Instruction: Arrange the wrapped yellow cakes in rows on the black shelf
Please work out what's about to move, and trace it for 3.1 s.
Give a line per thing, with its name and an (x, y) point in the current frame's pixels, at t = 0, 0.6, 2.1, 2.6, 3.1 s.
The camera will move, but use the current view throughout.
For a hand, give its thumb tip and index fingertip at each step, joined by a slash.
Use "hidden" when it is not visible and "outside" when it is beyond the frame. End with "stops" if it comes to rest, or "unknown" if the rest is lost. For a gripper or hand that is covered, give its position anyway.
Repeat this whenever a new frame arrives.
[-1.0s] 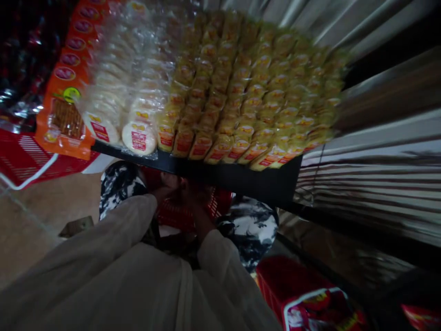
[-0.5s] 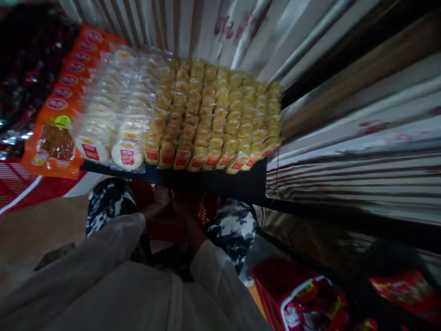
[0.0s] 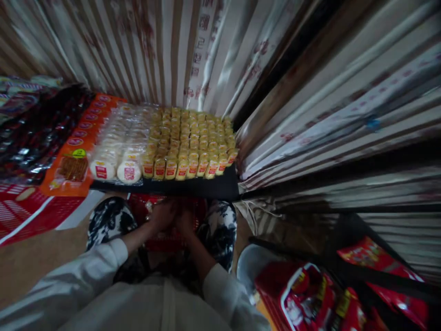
left hand: (175, 207)/(176, 205) (213, 193)/(216, 185) (236, 179)/(241, 176) (234, 176)/(234, 171) (233, 175)/(232, 170)
right hand: (176, 211)/(173, 205) (204, 206)/(215, 192) unknown

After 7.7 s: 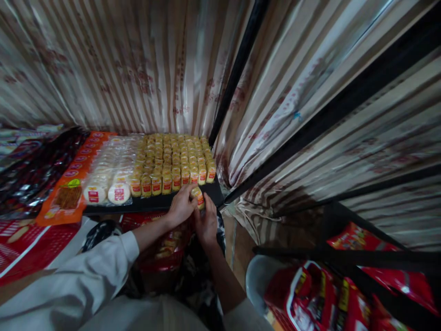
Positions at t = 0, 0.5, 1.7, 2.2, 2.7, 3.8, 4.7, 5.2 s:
wrapped yellow cake with red label: (197, 196) (199, 181) (197, 187) (196, 165) hidden hidden hidden hidden
left hand: (194, 198)/(198, 186) (196, 182)/(198, 171) (195, 188)/(198, 178) (193, 165)/(195, 154) unknown
right hand: (198, 206)/(204, 194) (212, 188)/(217, 180) (219, 173)/(219, 167) unknown

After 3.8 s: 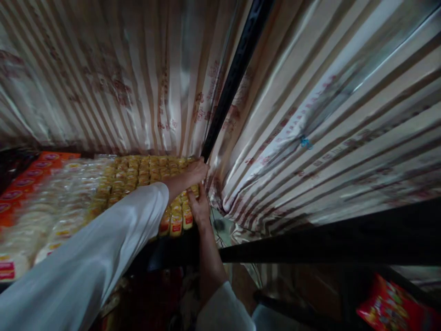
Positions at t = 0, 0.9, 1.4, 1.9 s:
left hand: (203, 172)/(205, 174) (203, 173)/(205, 172) (202, 171)/(205, 162) (157, 297)/(173, 267)
right hand: (191, 190)/(197, 180) (191, 191)/(197, 180) (198, 190)/(200, 182) (203, 191)/(204, 183)

